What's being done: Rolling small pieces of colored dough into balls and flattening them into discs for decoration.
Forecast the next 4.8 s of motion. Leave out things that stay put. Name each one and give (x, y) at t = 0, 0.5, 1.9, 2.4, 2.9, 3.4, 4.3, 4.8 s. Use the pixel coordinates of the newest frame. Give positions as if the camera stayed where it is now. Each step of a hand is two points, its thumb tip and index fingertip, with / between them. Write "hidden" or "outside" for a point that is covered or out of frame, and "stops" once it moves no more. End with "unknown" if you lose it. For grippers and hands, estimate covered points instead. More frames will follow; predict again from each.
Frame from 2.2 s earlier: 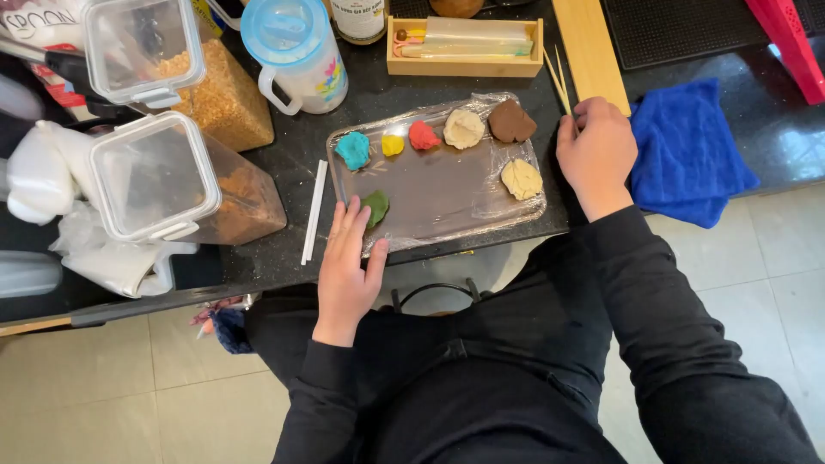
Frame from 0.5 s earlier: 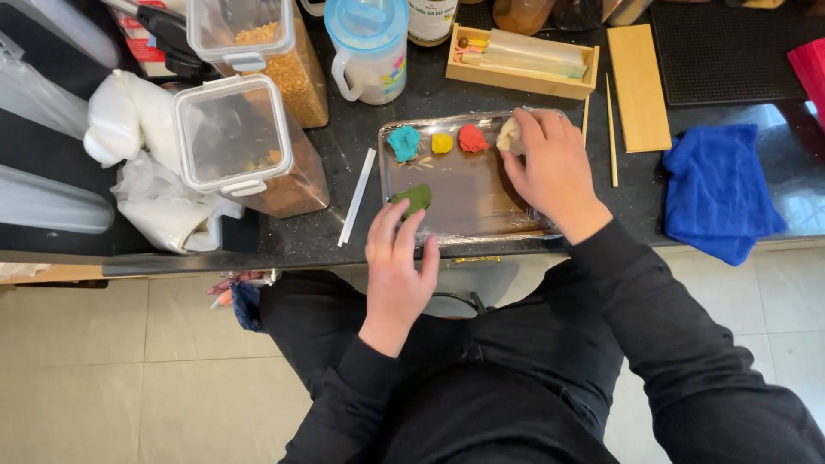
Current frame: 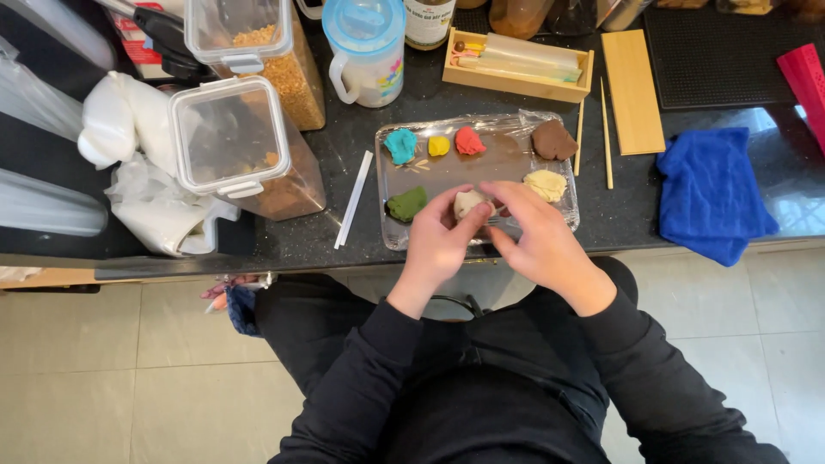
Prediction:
left hand: (491, 208)/(472, 185) (495, 217)/(478, 183) (476, 201)/(469, 181) (470, 213)/(468, 166) (474, 190)/(468, 155) (474, 202)/(469, 173) (460, 193)/(455, 181) (481, 204)/(478, 189)
right hand: (489, 228)/(480, 191) (497, 199)/(495, 181) (526, 198)/(526, 179) (481, 180)/(481, 170) (493, 198)/(503, 169) (496, 214)/(491, 174) (501, 207)/(497, 183) (488, 208)/(482, 194)

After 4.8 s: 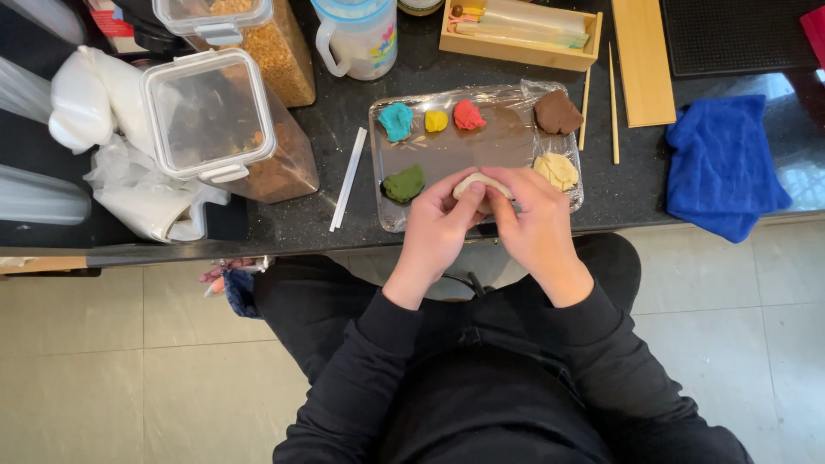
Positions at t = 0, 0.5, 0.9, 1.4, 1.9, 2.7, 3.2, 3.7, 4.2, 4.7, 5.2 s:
large off-white dough lump: (481, 184) (486, 190) (463, 189) (419, 196) (458, 164) (516, 117) (509, 122) stops
small off-white dough piece: hidden hidden (519, 171) (493, 175) (469, 151) (491, 163) (473, 176) (481, 194) (475, 191) (471, 190) (482, 188)
left hand: (480, 183)/(477, 167) (489, 182)/(486, 172) (458, 179)/(454, 168) (449, 192)/(425, 174) (458, 210)/(510, 191) (494, 181)/(478, 151) (472, 185)/(462, 154) (471, 196)/(471, 174) (481, 197)/(473, 173) (472, 197)/(471, 178) (480, 202)/(480, 172)
right hand: (488, 187)/(481, 173) (494, 190)/(486, 180) (530, 166)/(522, 149) (505, 182)/(498, 144) (492, 219)/(464, 194) (510, 132)/(521, 93) (498, 183)/(493, 161) (495, 191)/(483, 184) (481, 195)/(485, 179) (480, 182)/(473, 180) (489, 185)/(494, 169)

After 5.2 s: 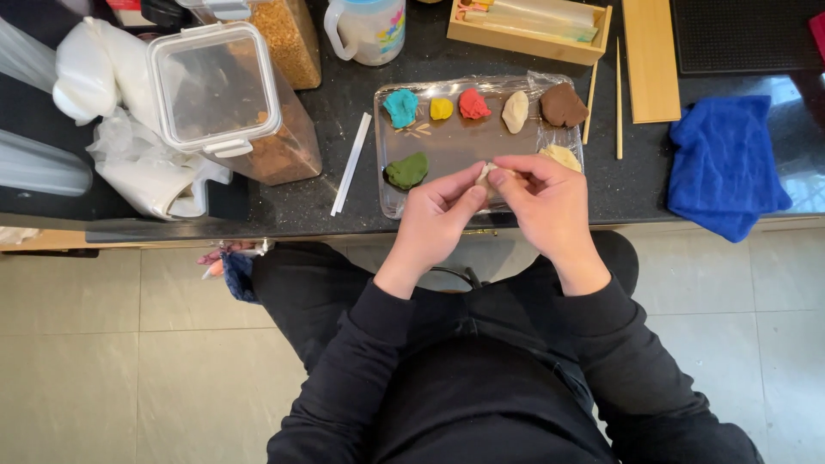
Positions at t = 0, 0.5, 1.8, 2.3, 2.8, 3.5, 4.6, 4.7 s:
left hand: (484, 189)/(485, 160) (492, 188)/(486, 167) (474, 181)/(477, 164) (490, 184)/(481, 156) (486, 191)/(476, 148) (486, 197)/(487, 157) (482, 168)/(483, 151) (474, 167)/(474, 154)
right hand: (493, 172)/(498, 157) (492, 176)/(500, 155) (494, 195)/(494, 170) (503, 165)/(491, 170) (490, 170)/(490, 155) (496, 171)/(500, 158) (487, 172)/(484, 158) (499, 184)/(486, 166)

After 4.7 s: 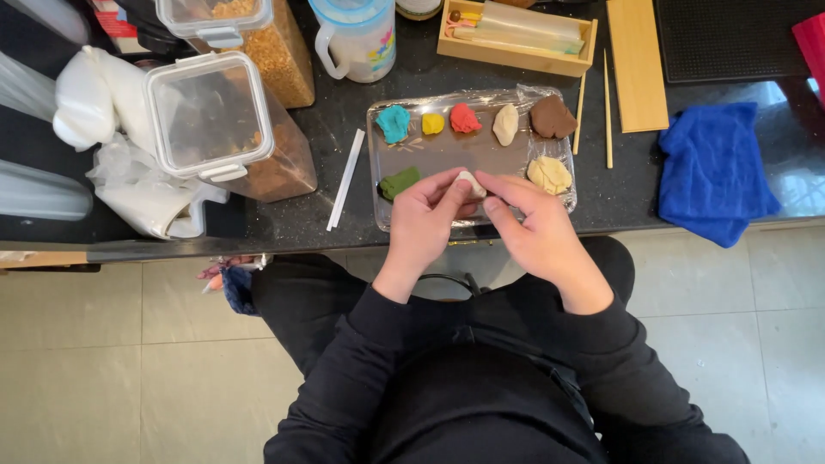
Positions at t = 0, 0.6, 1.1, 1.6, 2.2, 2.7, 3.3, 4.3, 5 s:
small off-white dough piece: (470, 183) (481, 186) (464, 201) (472, 183) (452, 186) (480, 188) (468, 193) (464, 199) (451, 193)
left hand: (465, 181)/(465, 167) (472, 206)/(469, 172) (463, 194)/(465, 174) (449, 190)/(463, 162) (468, 200)/(449, 162) (469, 206)/(469, 171) (464, 212)/(457, 162) (461, 198)/(467, 176) (450, 186)/(459, 171)
right hand: (489, 197)/(476, 180) (478, 181)/(483, 168) (489, 216)/(477, 186) (495, 198)/(493, 170) (504, 198)/(495, 179) (483, 192)/(486, 175) (468, 201)/(471, 181) (495, 203)/(494, 182) (521, 206)/(500, 172)

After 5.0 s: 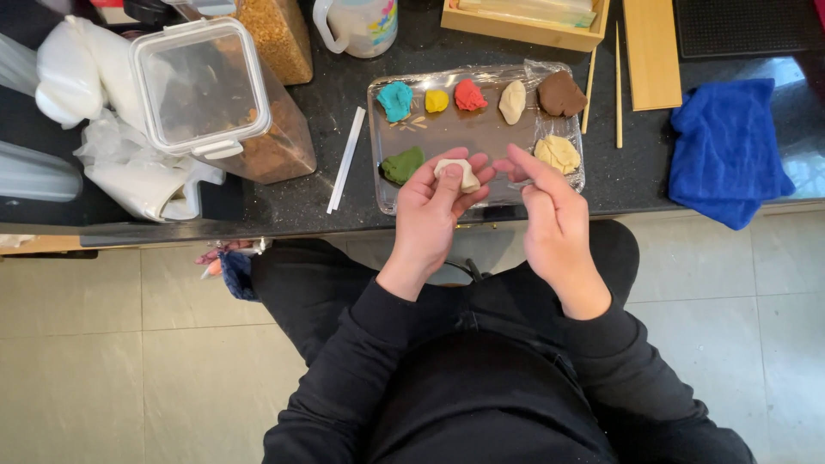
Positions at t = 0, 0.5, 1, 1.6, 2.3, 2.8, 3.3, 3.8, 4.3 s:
small off-white dough piece: (456, 174) (486, 176) (482, 178) (479, 185) (485, 181) (480, 193) (472, 192) (484, 181) hidden
left hand: (455, 167)/(465, 151) (466, 174)/(484, 152) (480, 187)/(476, 148) (484, 202)/(487, 156) (473, 191)/(475, 150) (475, 185)/(488, 156) (464, 194)/(476, 164) (471, 197)/(467, 150) (421, 190)/(477, 164)
right hand: (530, 187)/(509, 152) (498, 174)/(502, 154) (490, 192)/(498, 158) (487, 185)/(500, 170) (482, 191)/(484, 167) (479, 201)/(484, 178) (486, 193)/(471, 182) (491, 187)/(493, 169) (430, 243)/(420, 176)

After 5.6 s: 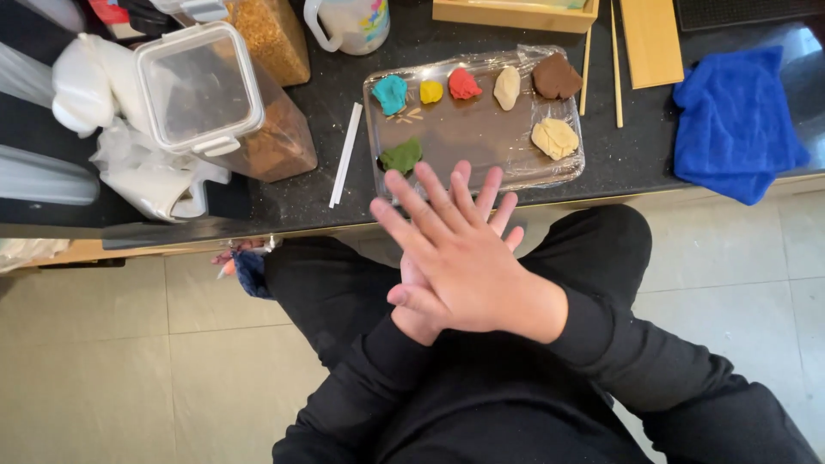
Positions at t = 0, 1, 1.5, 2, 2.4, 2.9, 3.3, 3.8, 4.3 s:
small off-white dough piece: hidden (485, 224) (481, 217) (469, 221) (472, 223) (476, 225) (464, 210) (472, 220) (464, 233)
left hand: (407, 190)/(458, 148) (464, 228)/(479, 196) (479, 229)/(473, 198) (471, 219)/(470, 206) (488, 240)/(471, 201) (485, 240)/(464, 206) (474, 225)/(457, 195) (480, 227)/(464, 201) (465, 225)/(467, 216)
right hand: (385, 295)/(375, 207) (475, 229)/(481, 207) (490, 216)/(491, 202) (479, 220)/(475, 204) (492, 208)/(484, 209) (467, 219)/(467, 210) (489, 214)/(485, 177) (476, 218)/(475, 214) (481, 213)/(468, 215)

